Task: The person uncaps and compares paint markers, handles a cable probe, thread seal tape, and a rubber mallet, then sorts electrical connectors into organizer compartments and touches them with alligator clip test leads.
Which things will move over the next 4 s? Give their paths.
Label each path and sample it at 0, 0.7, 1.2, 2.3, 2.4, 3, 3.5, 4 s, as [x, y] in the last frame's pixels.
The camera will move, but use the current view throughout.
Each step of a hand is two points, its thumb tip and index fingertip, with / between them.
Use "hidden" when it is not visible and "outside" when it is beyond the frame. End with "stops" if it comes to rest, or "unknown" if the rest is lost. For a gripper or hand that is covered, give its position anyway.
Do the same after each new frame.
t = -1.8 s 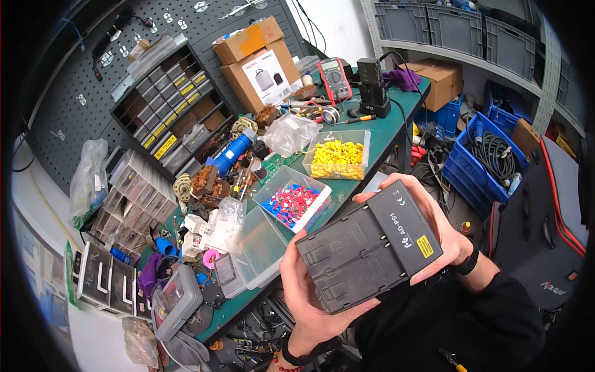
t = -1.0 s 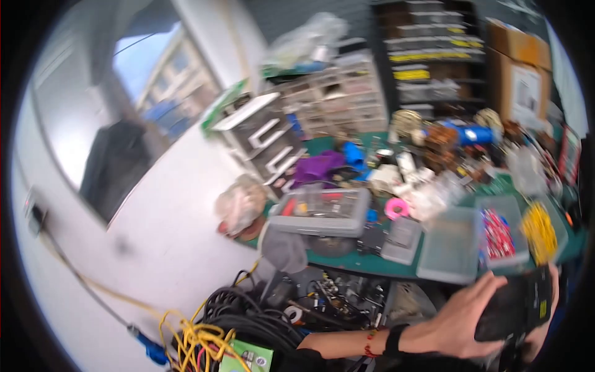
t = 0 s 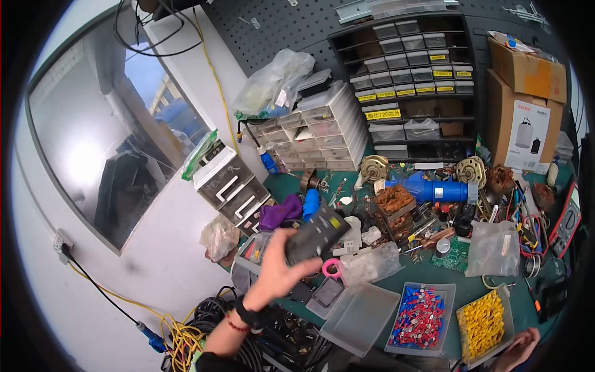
black battery charger: [316, 235] [293, 140] [300, 137] [300, 131] [300, 131] hidden hidden hidden
clear plastic drawer of pens and parts: [292, 121] [292, 121] [292, 121] [292, 121] [292, 121] [290, 119] [280, 129] [278, 132]
left hand: [319, 264]/[297, 234] [304, 149]/[280, 152] [312, 144]/[283, 141] [297, 136]/[300, 136] [297, 137]/[301, 136] [287, 119]/[294, 123] [267, 133]/[273, 141] [267, 131]/[271, 142]

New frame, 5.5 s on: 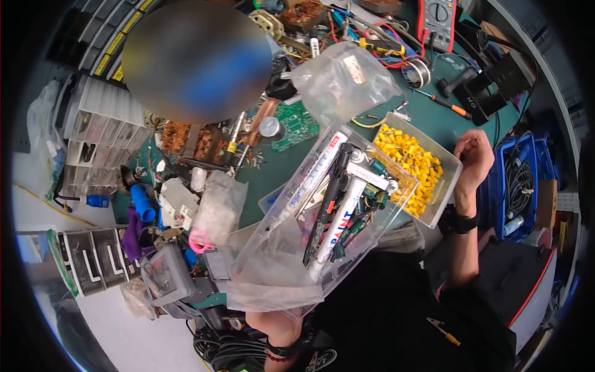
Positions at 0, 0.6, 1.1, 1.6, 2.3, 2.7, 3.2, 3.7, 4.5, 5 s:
clear plastic drawer of pens and parts: [321, 219] [342, 227] [338, 229] [341, 227] [349, 220] stops
white paint marker: [338, 226] [338, 226] [370, 233] [415, 187] [413, 192] [408, 221] [391, 236] [394, 239] [419, 232] [467, 255]
white marker cap: [316, 270] [316, 270] [336, 260] [363, 215] [353, 222] [337, 256] [308, 266] [310, 267] [351, 262] [405, 292]
left hand: [245, 293]/[247, 257] [268, 273]/[261, 252] [270, 266]/[257, 248] [277, 268]/[268, 245] [256, 279]/[238, 260] [348, 257]/[324, 235] [339, 258]/[329, 248] [349, 255]/[338, 250] [374, 261]/[369, 249] [420, 295]/[416, 285]
right hand: [482, 135]/[464, 138] [446, 222]/[449, 186] [401, 220]/[400, 195] [466, 163]/[466, 144] [468, 163]/[469, 150] [469, 194]/[473, 174] [463, 222]/[461, 189] [465, 226]/[465, 196] [465, 230]/[458, 203] [497, 234]/[485, 242]

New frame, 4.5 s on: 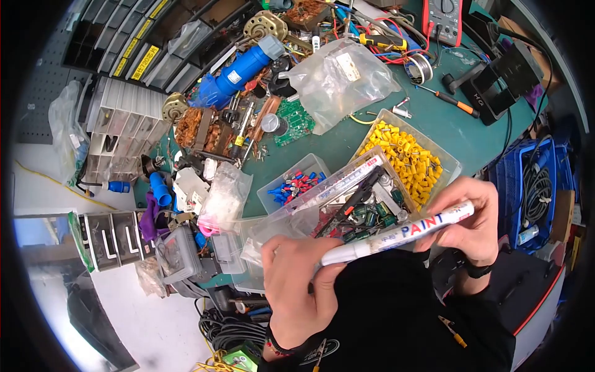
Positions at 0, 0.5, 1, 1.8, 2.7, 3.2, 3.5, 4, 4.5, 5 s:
white paint marker: [402, 232] [455, 263] [487, 213] [470, 209] [442, 235] [440, 243] [445, 245] [441, 274] [524, 193] [536, 173]
white marker cap: [337, 255] [394, 291] [443, 251] [421, 243] [384, 268] [381, 269] [388, 267] [420, 279] [391, 287] [407, 291]
left hand: [339, 256]/[334, 243] [389, 298]/[385, 287] [320, 299]/[348, 291] [389, 262]/[388, 219] [393, 275]/[396, 228] [391, 276]/[381, 252] [396, 271]/[384, 253] [423, 281]/[413, 278] [402, 294]/[408, 291] [424, 301]/[419, 289]
right hand: [440, 238]/[437, 207] [471, 249]/[460, 255] [525, 154]/[503, 187] [508, 155]/[483, 188] [484, 185]/[459, 214] [455, 230]/[425, 234] [455, 234]/[425, 253] [534, 199]/[498, 268] [567, 145]/[558, 188] [570, 163]/[542, 157]

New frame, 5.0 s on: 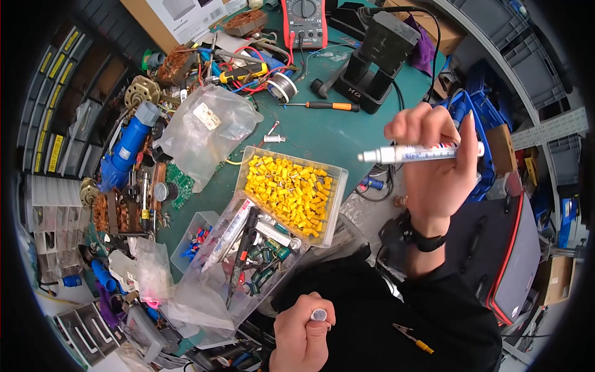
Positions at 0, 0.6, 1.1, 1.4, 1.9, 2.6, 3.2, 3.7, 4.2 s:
white paint marker: [420, 153] [389, 147] [379, 153] [354, 185] [306, 247] [262, 270] [304, 225] [300, 228] outside
white marker cap: [319, 315] [325, 296] [331, 291] [329, 296] hidden hidden [258, 342] [262, 336] [262, 337]
left hand: [325, 327]/[334, 309] [331, 298]/[337, 292] [335, 286]/[337, 291] [329, 297]/[333, 302] [295, 324]/[299, 333] [270, 357]/[264, 356] [273, 314]/[250, 297] [271, 306]/[253, 291] [272, 306]/[253, 290]
right hand: [476, 114]/[429, 129] [390, 121]/[378, 146] [368, 147]/[377, 145] [351, 187]/[347, 174] [309, 251]/[304, 231] [253, 275]/[262, 250] [289, 220]/[300, 211] [284, 234]/[291, 221] outside/[334, 369]

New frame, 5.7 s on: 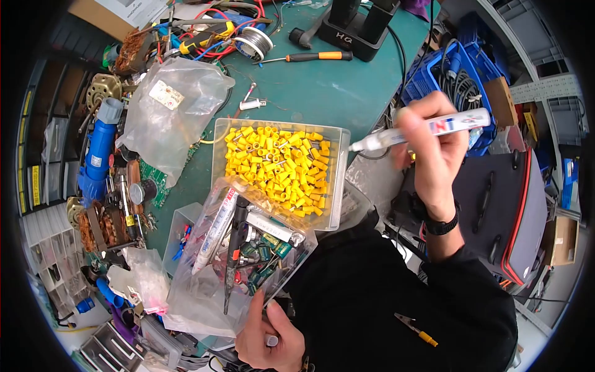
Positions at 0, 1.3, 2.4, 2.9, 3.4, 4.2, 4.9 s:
white paint marker: [421, 129] [399, 103] [416, 140] [416, 145] [421, 158] [413, 169] [414, 146]
right hand: [400, 115]/[401, 125] [376, 94]/[378, 107] [391, 127]/[398, 139] [393, 131]/[398, 145] [399, 141]/[407, 155] [390, 153]/[399, 168] [429, 133]/[412, 134]

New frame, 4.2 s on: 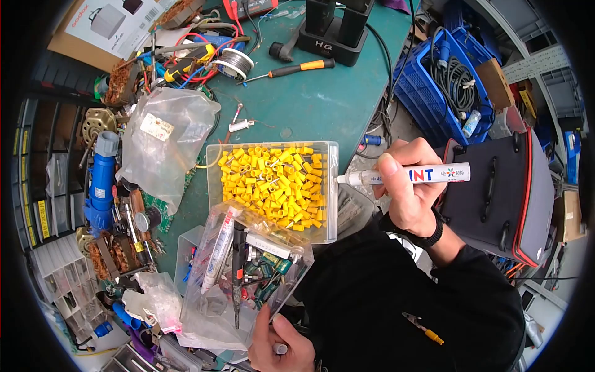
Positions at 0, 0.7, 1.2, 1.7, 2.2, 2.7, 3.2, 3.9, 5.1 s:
white paint marker: [403, 175] [402, 152] [361, 158] [361, 175] [348, 190] [346, 199] [359, 203] [353, 208] [395, 225]
white marker cap: [281, 349] [280, 348] [280, 349] [280, 349] [282, 349] [283, 351] [288, 351] [287, 350] [309, 363]
left hand: [273, 318]/[255, 307] [273, 318]/[255, 307] [272, 317]/[255, 307] [276, 313]/[264, 306] [276, 314]/[263, 305] [277, 315]/[263, 307] [280, 315]/[264, 307] [278, 315]/[263, 306] [311, 332]/[279, 328]
right hand: [378, 162]/[389, 176] [416, 137]/[399, 140] [360, 174]/[351, 141] [356, 193]/[348, 163] [343, 215]/[338, 180] [335, 222]/[332, 193] [347, 222]/[341, 194] [342, 227]/[337, 202] [376, 248]/[376, 222]

